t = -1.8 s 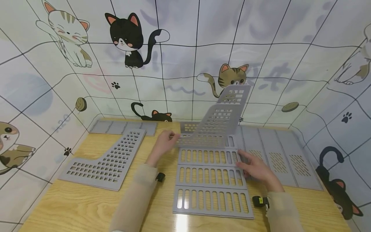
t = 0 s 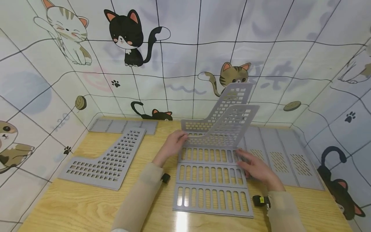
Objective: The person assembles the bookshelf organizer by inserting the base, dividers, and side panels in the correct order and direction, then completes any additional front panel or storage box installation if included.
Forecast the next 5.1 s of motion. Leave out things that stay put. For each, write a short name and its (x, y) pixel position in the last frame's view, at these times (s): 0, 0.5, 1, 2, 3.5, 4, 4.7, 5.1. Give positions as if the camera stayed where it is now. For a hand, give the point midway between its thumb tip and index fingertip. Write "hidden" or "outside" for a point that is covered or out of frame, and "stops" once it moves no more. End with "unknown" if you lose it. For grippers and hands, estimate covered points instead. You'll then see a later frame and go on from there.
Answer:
gray lattice divider panel: (113, 162) (113, 162) (113, 162) (113, 162) (129, 149) (144, 139) (158, 138) (160, 138)
left hand: (190, 137) (185, 138) (184, 137) (135, 143) (128, 134) (143, 127) (155, 133) (156, 133)
right hand: (239, 157) (240, 155) (240, 156) (244, 167) stops

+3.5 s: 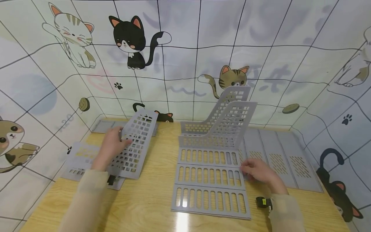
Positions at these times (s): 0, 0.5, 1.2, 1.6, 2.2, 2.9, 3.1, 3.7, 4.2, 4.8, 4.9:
gray lattice divider panel: (130, 150) (145, 139) (159, 138) (160, 138) (163, 140) (166, 142) (168, 142) stops
left hand: (129, 134) (144, 128) (156, 133) (156, 134) (159, 135) (164, 144) (165, 145) (168, 144) (151, 139) (142, 141) (143, 142)

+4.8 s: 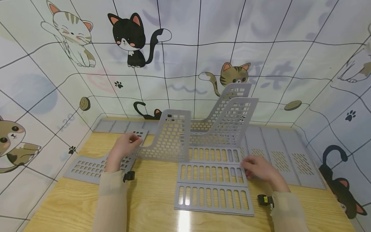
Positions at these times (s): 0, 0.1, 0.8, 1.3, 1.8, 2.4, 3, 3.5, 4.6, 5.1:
gray slotted organizer base: (212, 173) (211, 173) (212, 173) (207, 172) (207, 172) (202, 172) (204, 169) (207, 166) (208, 160) (207, 160)
gray lattice divider panel: (227, 126) (227, 126) (227, 126) (223, 126) (224, 126) (218, 123) (216, 119) (219, 118) (220, 114) (221, 114)
gray lattice divider panel: (171, 140) (171, 141) (180, 142) (190, 141) (190, 141) (212, 144) (215, 139) (222, 137) (223, 131) (224, 131)
left hand: (143, 140) (144, 141) (155, 146) (161, 147) (161, 148) (175, 153) (175, 155) (183, 152) (185, 139) (140, 137)
right hand: (243, 164) (243, 163) (242, 163) (240, 163) (241, 164) (237, 165) (237, 160) (240, 157) stops

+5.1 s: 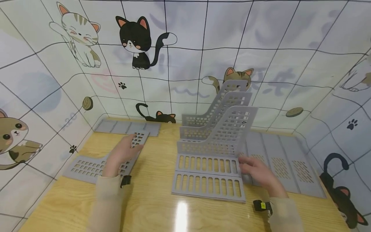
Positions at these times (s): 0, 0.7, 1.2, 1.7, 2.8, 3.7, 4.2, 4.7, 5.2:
gray lattice divider panel: (115, 162) (117, 162) (116, 162) (116, 162) (138, 149) (163, 142) (164, 143) (158, 146) (173, 149)
left hand: (142, 139) (127, 151) (126, 155) (125, 154) (135, 139) (158, 137) (158, 139) (157, 148) (171, 152)

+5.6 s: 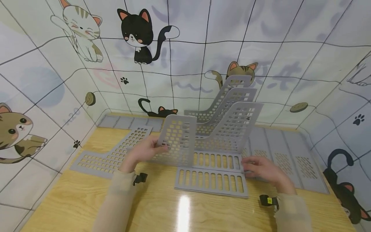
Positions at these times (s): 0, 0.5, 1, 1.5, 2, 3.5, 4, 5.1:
gray lattice divider panel: (175, 145) (175, 145) (178, 147) (209, 151) (213, 151) (230, 152) stops
left hand: (169, 150) (145, 156) (147, 156) (169, 159) (171, 159) (184, 159) (148, 143) (134, 151)

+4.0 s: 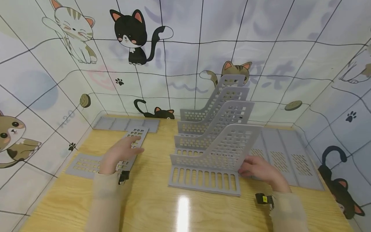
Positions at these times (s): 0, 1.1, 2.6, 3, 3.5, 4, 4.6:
gray lattice divider panel: (117, 159) (116, 159) (146, 147) (152, 152) (154, 152) (157, 153) (148, 160)
left hand: (145, 144) (130, 152) (140, 138) (146, 143) (148, 144) (149, 147) (146, 161)

